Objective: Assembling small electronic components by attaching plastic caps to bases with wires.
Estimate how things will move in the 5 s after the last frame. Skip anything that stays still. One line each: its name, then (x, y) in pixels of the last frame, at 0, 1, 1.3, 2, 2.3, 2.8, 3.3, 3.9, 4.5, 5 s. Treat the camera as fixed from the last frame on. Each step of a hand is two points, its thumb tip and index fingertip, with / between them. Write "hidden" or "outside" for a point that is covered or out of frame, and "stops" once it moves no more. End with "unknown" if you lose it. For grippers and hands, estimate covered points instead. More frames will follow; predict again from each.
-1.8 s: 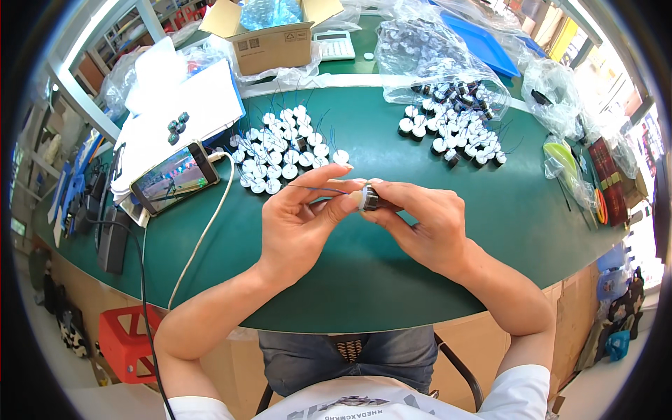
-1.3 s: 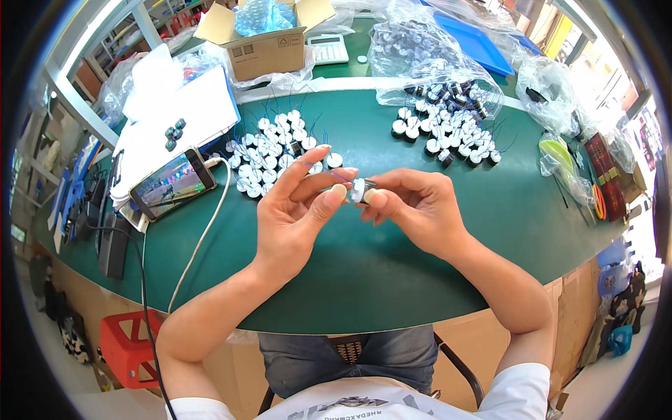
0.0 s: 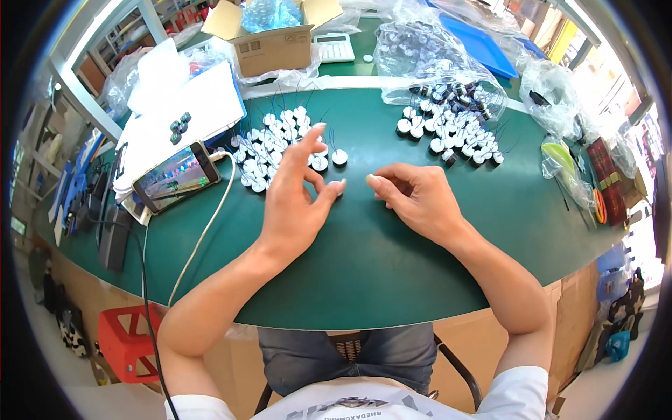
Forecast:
black component with white cap and wires: hidden (434, 159) (382, 190) (371, 194) (367, 192) (363, 193) (364, 201) (367, 203) (365, 195) (362, 207)
black component with white cap and wires: hidden (420, 152) hidden hidden hidden (440, 255) (440, 255) (426, 160) stops
left hand: (339, 186)/(322, 128) (373, 220)/(371, 184) (375, 203)/(377, 181) (371, 209)/(372, 186) (365, 203)/(366, 176) (360, 196)/(358, 191) (363, 199)/(361, 195) (371, 197)/(366, 194) (352, 182)/(356, 182) (354, 196)/(356, 187)
right hand: (373, 178)/(376, 181) (439, 167)/(443, 148) (384, 197)/(380, 160) (372, 208)/(370, 171) (366, 203)/(367, 164) (372, 208)/(407, 117) (443, 275)/(416, 232) (424, 168)/(432, 138) (363, 206)/(369, 183) (360, 220)/(355, 197)

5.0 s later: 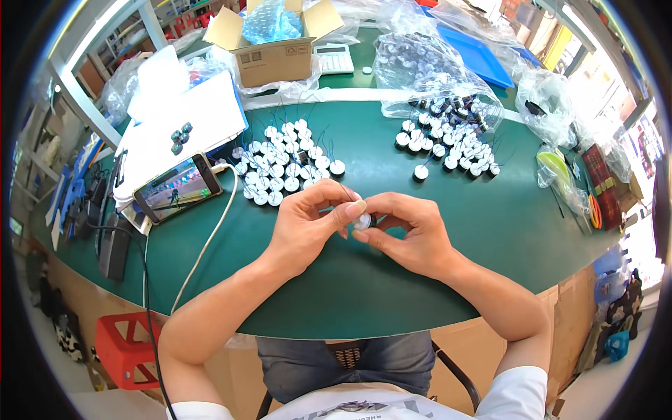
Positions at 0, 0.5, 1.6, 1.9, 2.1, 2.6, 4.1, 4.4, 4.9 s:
black component with white cap and wires: (363, 220) (363, 218) (373, 207) (375, 204) (371, 205) (370, 205) (369, 213) (370, 214) (370, 203)
left hand: (356, 210)/(357, 201) (358, 207)/(356, 182) (366, 209)/(362, 184) (367, 210)/(362, 180) (356, 207)/(354, 179) (353, 202)/(350, 180) (355, 213)/(350, 188) (356, 215)/(354, 188) (351, 207)/(350, 175)
right hand: (361, 233)/(356, 210) (360, 231)/(358, 212) (368, 223)/(375, 186) (376, 220)/(379, 188) (372, 222)/(375, 189) (373, 222)/(377, 197) (375, 223)/(379, 203) (374, 224)/(377, 205) (372, 218)/(376, 184)

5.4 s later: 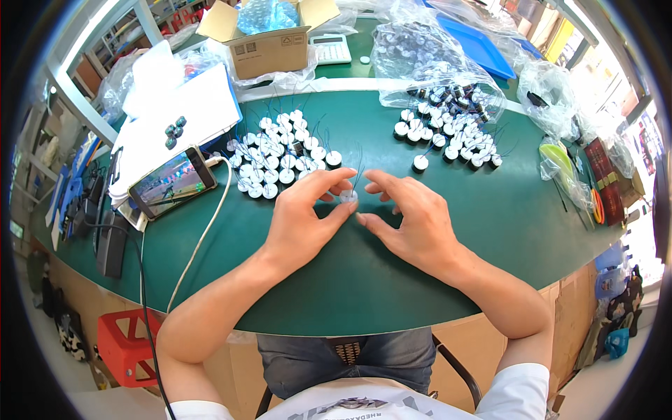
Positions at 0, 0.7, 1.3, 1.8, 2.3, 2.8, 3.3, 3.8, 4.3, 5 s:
black component with white cap and wires: (349, 197) (317, 182) stops
black component with white cap and wires: (420, 164) (409, 169) (392, 197) (382, 210) (380, 204) (372, 211) (373, 218) (380, 198) (377, 206) (371, 199)
left hand: (351, 203)/(350, 170) (371, 229)/(380, 209) (373, 213)/(375, 163) (374, 210)/(384, 180) (364, 202)/(361, 166) (365, 209)/(365, 170) (369, 214)/(364, 162) (368, 202)/(371, 185) (366, 206)/(366, 194) (358, 196)/(359, 186)
right hand: (366, 212)/(370, 178) (408, 183)/(412, 160) (383, 213)/(388, 180) (372, 222)/(373, 191) (371, 217)/(372, 188) (374, 218)/(373, 198) (372, 231)/(367, 213) (379, 210)/(380, 181) (375, 218)/(374, 184) (378, 216)/(378, 184)

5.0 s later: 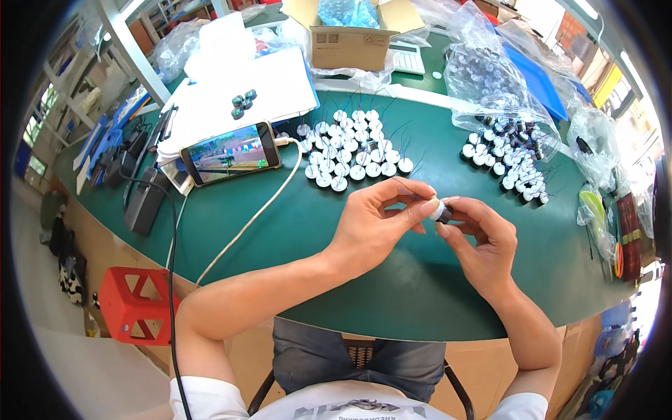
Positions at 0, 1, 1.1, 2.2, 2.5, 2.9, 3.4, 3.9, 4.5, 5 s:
black component with white cap and wires: (440, 211) (442, 213) (441, 214) (442, 212) (422, 212) (401, 192) (398, 193) (398, 193) (398, 193) hidden
black component with white cap and wires: (479, 160) (479, 160) (479, 160) (479, 160) (479, 160) (479, 160) (479, 160) (474, 162) (450, 223) (445, 226)
left hand: (430, 206)/(431, 197) (426, 211)/(429, 198) (426, 212)/(428, 199) (431, 221)/(432, 187) (423, 217)/(431, 190) (399, 200)/(418, 169) (431, 263)/(446, 250) (434, 251)/(448, 234) (446, 215)/(454, 199) (444, 219)/(449, 218)
right hand: (440, 229)/(448, 199) (442, 227)/(453, 201) (442, 227)/(453, 201) (442, 222)/(459, 189) (431, 226)/(441, 185) (455, 199)/(469, 174) (453, 189)/(468, 164) (458, 191)/(468, 166) (444, 232)/(463, 227) (440, 240)/(458, 220)

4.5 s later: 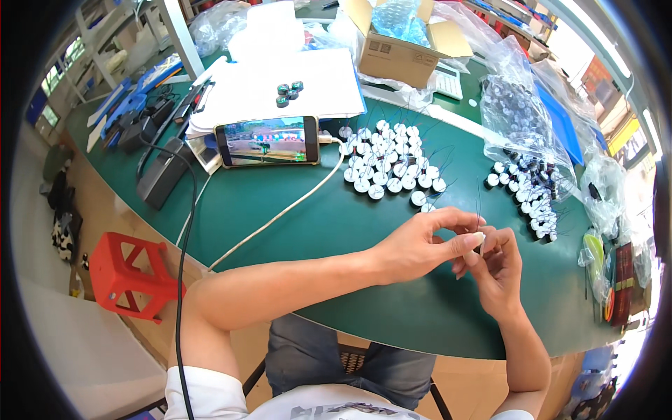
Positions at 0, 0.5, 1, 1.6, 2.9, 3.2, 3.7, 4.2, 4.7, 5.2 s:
left hand: (475, 236)/(480, 223) (471, 240)/(474, 239) (466, 238)/(468, 233) (467, 233)/(469, 224) (467, 231)/(466, 222) (467, 232)/(467, 224) (465, 231)/(469, 220) (460, 227)/(463, 215) (461, 234)/(462, 219) (459, 241)/(465, 223)
right hand: (467, 252)/(485, 250) (463, 259)/(481, 243) (464, 252)/(478, 227) (469, 248)/(479, 225) (463, 250)/(475, 227) (463, 250)/(475, 225) (470, 247)/(481, 223) (465, 247)/(478, 224) (465, 249)/(480, 228) (462, 253)/(477, 230)

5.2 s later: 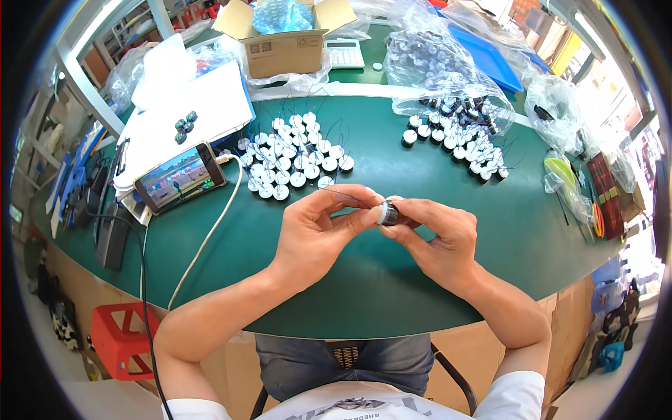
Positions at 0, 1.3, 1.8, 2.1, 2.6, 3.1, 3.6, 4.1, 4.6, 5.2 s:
black component with white cap and wires: (386, 213) (373, 220) (351, 205) (337, 195) (337, 195) hidden hidden hidden hidden hidden
black component with white cap and wires: (410, 136) (410, 136) (410, 136) (410, 136) (413, 138) (371, 191) (375, 202) (384, 208) (385, 204) (382, 198)
left hand: (372, 218)/(374, 197) (368, 226)/(383, 189) (367, 221)/(385, 188) (400, 271)/(420, 237) (395, 242)/(392, 200) (371, 200)/(369, 164) (374, 201)/(373, 194) (378, 206)/(382, 197) (373, 205)/(375, 190) (363, 195)/(368, 183)
right hand: (385, 228)/(391, 200) (389, 208)/(401, 158) (399, 176)/(405, 148) (394, 171)/(405, 138) (405, 172)/(407, 146) (377, 243)/(368, 206) (380, 235)/(375, 220) (382, 222)/(390, 187) (383, 214)/(390, 190) (383, 216)/(391, 186)

